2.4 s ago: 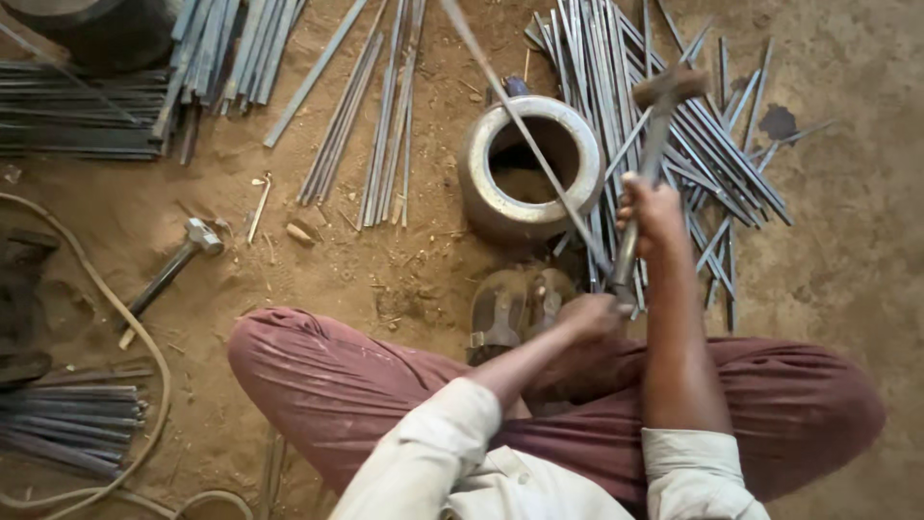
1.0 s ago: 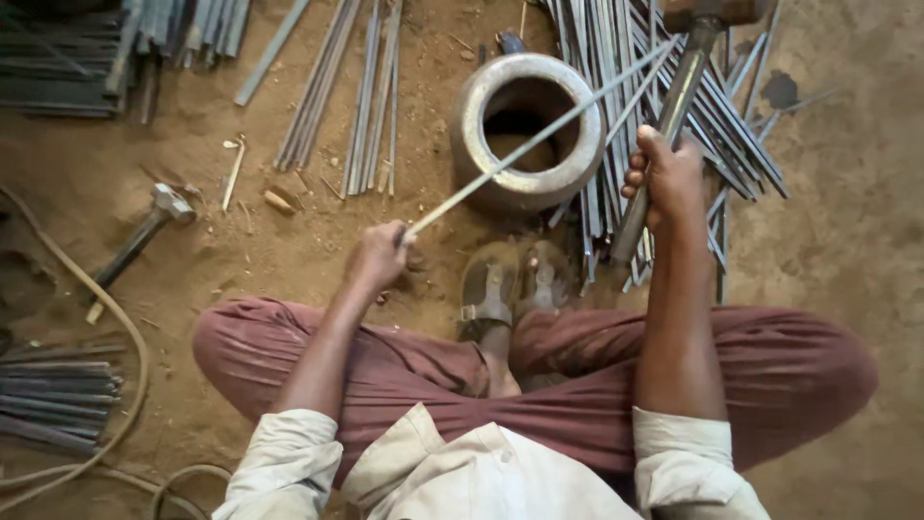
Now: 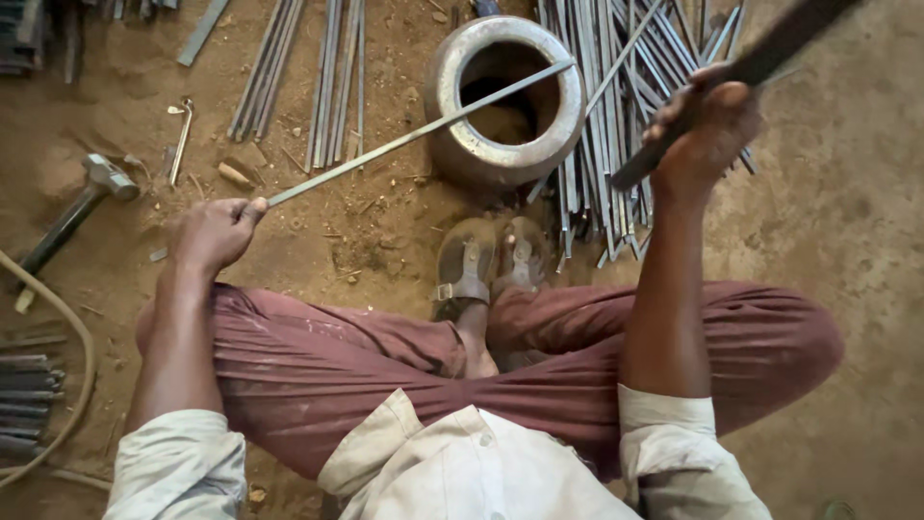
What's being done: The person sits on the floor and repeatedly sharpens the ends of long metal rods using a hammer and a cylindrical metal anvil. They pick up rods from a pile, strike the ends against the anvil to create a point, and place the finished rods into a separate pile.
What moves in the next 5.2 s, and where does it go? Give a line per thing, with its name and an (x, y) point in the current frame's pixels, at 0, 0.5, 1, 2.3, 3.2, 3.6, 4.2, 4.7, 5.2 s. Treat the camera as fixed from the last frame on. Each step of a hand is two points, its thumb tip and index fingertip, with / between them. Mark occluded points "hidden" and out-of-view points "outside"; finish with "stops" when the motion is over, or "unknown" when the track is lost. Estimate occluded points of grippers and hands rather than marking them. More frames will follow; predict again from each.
hammer with rusty head and steel handle: (751, 69) (615, 92) (635, 70) (594, 122) stops
long thin metal rod: (411, 136) (397, 136) (413, 115) (497, 158) (577, 151) (576, 161) (574, 168) (588, 187) (499, 169)
left hand: (257, 201)/(250, 207) (252, 196)/(243, 206) (257, 191)/(248, 204) (449, 249)/(449, 258) (567, 182)/(596, 195) (562, 189)/(597, 202) (555, 197)/(593, 204) (578, 224)/(606, 222) (456, 250)/(464, 262)
right hand: (740, 84)/(700, 80) (599, 113)/(599, 136) (621, 80)/(609, 98) (589, 126)/(577, 153) (583, 139)/(574, 156) (581, 133)/(571, 150) stops

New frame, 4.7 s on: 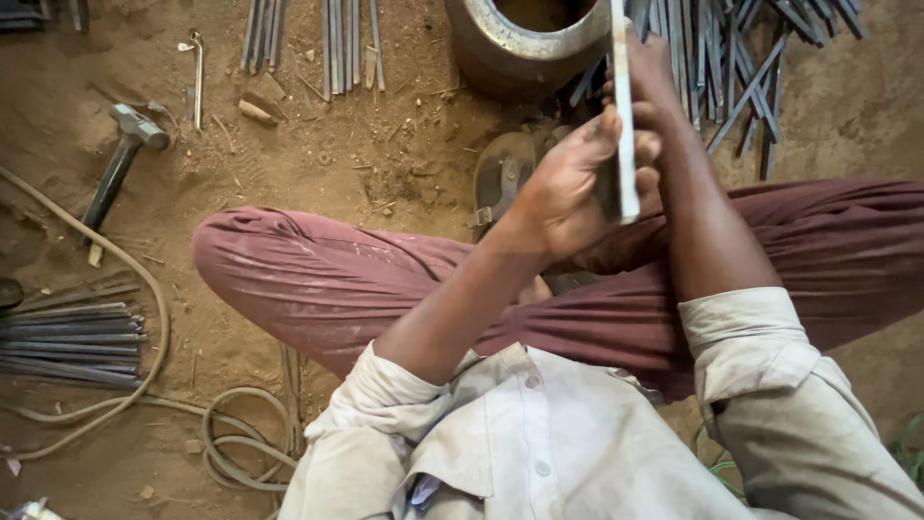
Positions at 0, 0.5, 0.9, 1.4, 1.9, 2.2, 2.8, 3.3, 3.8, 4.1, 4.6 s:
hammer with rusty head and steel handle: (637, 14) (634, 9) (634, 13) (628, 16) outside outside outside outside outside (629, 22) (631, 15)
long thin metal rod: (622, 72) (521, 76) (484, 57) (464, 46) (403, 65) (384, 72) (396, 60) (385, 55) (413, 54) (453, 41) (526, 30)
left hand: (611, 120)/(646, 115) (479, 175)/(489, 188) (425, 150)/(422, 147) (425, 89)/(422, 101) (331, 121)/(330, 128) (316, 115)/(314, 133) (327, 90)/(319, 114) (327, 88)/(312, 115) (348, 96)/(334, 137) (393, 80)/(385, 107) (506, 136)/(463, 120)
right hand: (624, 19)/(616, 51) (619, 22)/(613, 49) (619, 19)/(613, 50) (612, 22)/(606, 52) outside/(641, 28) outside outside outside/(633, 5) (637, 5)/(632, 42) (618, 27)/(616, 65) (625, 21)/(611, 57)

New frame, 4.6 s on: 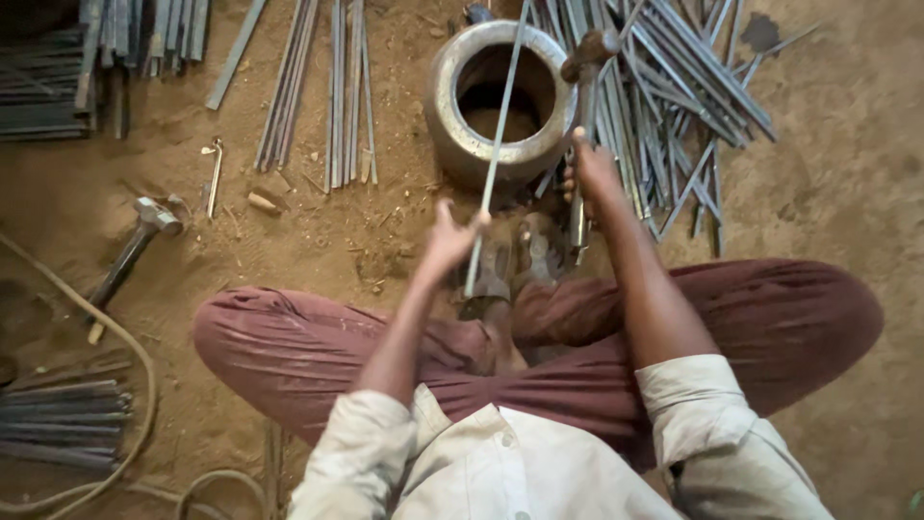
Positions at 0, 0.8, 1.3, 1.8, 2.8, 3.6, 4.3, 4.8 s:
hammer with rusty head and steel handle: (585, 123) (579, 123) (577, 123) (581, 122) (586, 118) (591, 105) (601, 88) (583, 115)
long thin metal rod: (500, 133) (517, 135) (514, 140) (521, 123) (440, 135) (419, 124) (409, 120) (457, 130)
left hand: (486, 218)/(447, 204) (513, 198)/(538, 197) (511, 202)/(534, 204) (516, 168)/(553, 165) (382, 228)/(389, 220) (272, 218)/(259, 230) (267, 218)/(251, 235) (372, 234)/(379, 230)
right hand: (580, 127)/(572, 154) (572, 124)/(566, 153) (571, 123)/(564, 153) (573, 126)/(563, 149) (578, 121)/(571, 149) (586, 101)/(577, 129) (591, 106)/(589, 132) (575, 127)/(578, 148)

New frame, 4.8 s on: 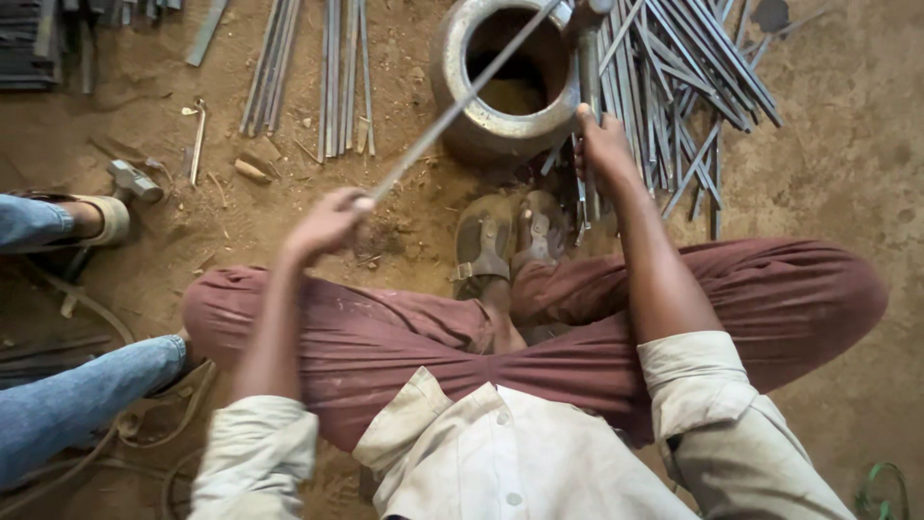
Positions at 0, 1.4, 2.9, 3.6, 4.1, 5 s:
hammer with rusty head and steel handle: (589, 94) (587, 95) (586, 95) (585, 94) (584, 92) (624, 45)
long thin metal rod: (459, 105) (542, 84) (539, 82) (519, 108) (490, 130) (503, 114)
left hand: (369, 212)/(376, 209) (541, 117)/(566, 121) (536, 128)/(557, 133) (516, 178)/(530, 182) (469, 230)/(473, 235) (472, 212)/(471, 237)
right hand: (581, 106)/(582, 129) (583, 103)/(568, 119) (580, 103)/(571, 126) (578, 100)/(572, 125) (576, 101)/(572, 123) (592, 73)/(605, 81)

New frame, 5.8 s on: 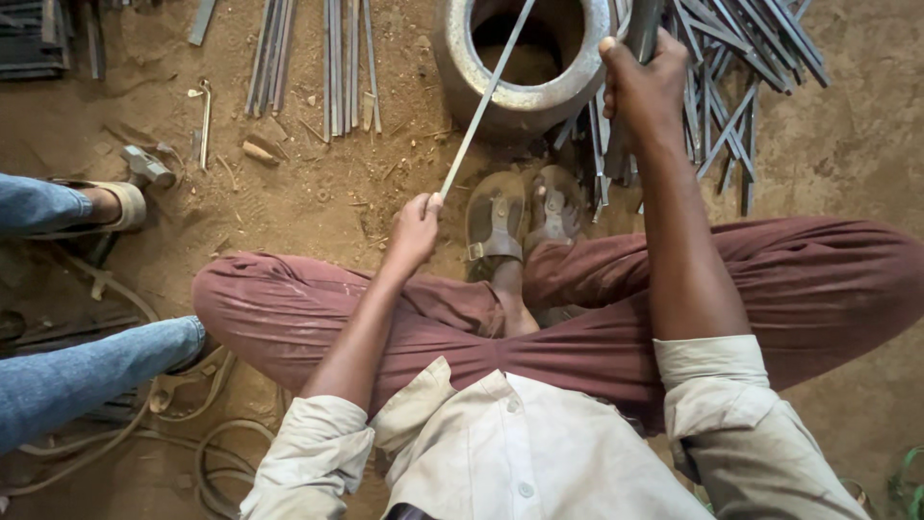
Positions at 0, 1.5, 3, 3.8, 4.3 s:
hammer with rusty head and steel handle: (641, 32) (587, 83) (581, 113) (578, 85) (567, 91)
long thin metal rod: (488, 90) (456, 75) (479, 37) (454, 58) (454, 58)
left hand: (438, 195)/(435, 212) (363, 165)/(351, 173) (359, 182)/(340, 186) (418, 195)/(420, 171) (443, 178)/(455, 147)
right hand: (606, 42)/(621, 50) (562, 120)/(570, 125) (551, 142)/(560, 158) (547, 116)/(554, 134) (538, 130)/(547, 148)

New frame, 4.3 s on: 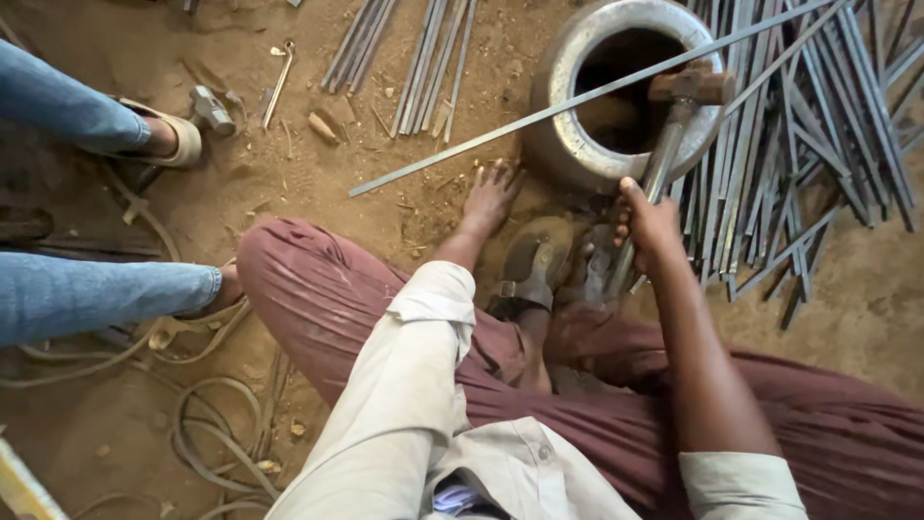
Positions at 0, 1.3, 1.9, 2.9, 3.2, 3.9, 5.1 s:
hammer with rusty head and steel handle: (666, 152) (668, 145) (667, 147) (670, 154) (673, 148) (759, 109) (870, 68)
long thin metal rod: (595, 94) (595, 94) (622, 84) (644, 125) (590, 144) (540, 122) (513, 103)
left hand: (503, 194)/(524, 168) (481, 243)/(484, 234) (434, 176)/(422, 170) (504, 263)/(507, 264) (383, 251)/(369, 254) (333, 211)/(311, 215) (321, 175)/(307, 181)
right hand: (624, 182)/(626, 201) (629, 175)/(627, 193) (630, 169)/(626, 187) (635, 170)/(631, 186) (635, 169)/(633, 187) (708, 133)/(706, 150) (803, 99)/(787, 121)

